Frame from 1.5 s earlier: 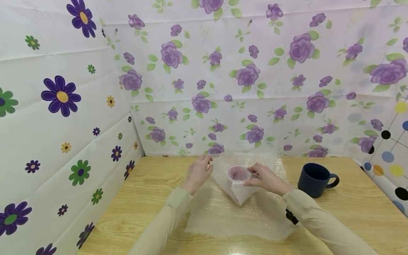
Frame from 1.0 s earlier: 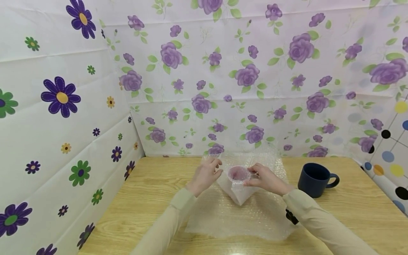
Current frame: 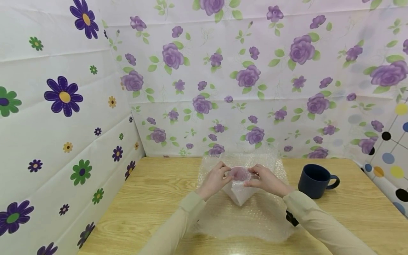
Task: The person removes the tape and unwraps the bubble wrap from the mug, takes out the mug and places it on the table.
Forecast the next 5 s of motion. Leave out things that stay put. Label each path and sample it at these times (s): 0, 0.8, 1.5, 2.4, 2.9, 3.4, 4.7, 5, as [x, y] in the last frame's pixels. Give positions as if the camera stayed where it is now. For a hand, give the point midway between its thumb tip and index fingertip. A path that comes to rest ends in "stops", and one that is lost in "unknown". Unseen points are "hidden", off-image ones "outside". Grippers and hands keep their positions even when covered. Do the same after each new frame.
right hand: [241, 176] [241, 169] [238, 168] [255, 174] [268, 192] [272, 196] [269, 189] [261, 181]

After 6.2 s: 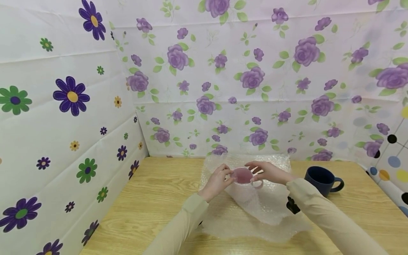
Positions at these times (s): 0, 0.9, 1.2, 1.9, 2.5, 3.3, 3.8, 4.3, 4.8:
left hand: [232, 174] [232, 173] [234, 172] [234, 171] [229, 172] [213, 178] [208, 188] [207, 197] [206, 200]

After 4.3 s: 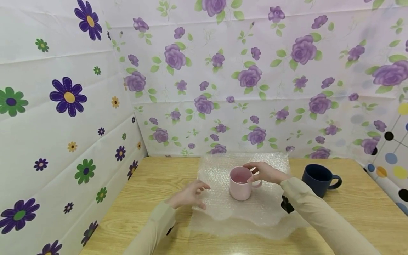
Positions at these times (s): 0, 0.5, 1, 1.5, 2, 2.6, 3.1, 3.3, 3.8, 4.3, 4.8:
pink mug: [241, 183] [241, 183] [241, 183] [241, 183] [241, 183] [241, 183] [241, 183] [240, 183] [244, 182] [256, 183] [276, 189]
right hand: [242, 172] [242, 173] [242, 172] [248, 170] [252, 173] [253, 177] [252, 177] [252, 177] [256, 176] [269, 177] [288, 180]

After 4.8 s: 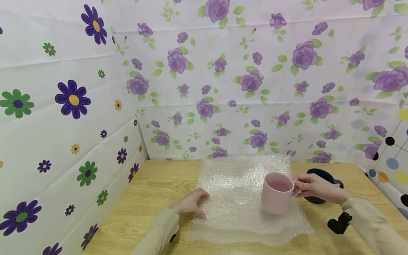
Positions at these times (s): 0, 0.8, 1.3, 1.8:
pink mug: [277, 193] [313, 200] [330, 204] [331, 209]
right hand: [290, 184] [324, 191] [341, 195] [344, 200]

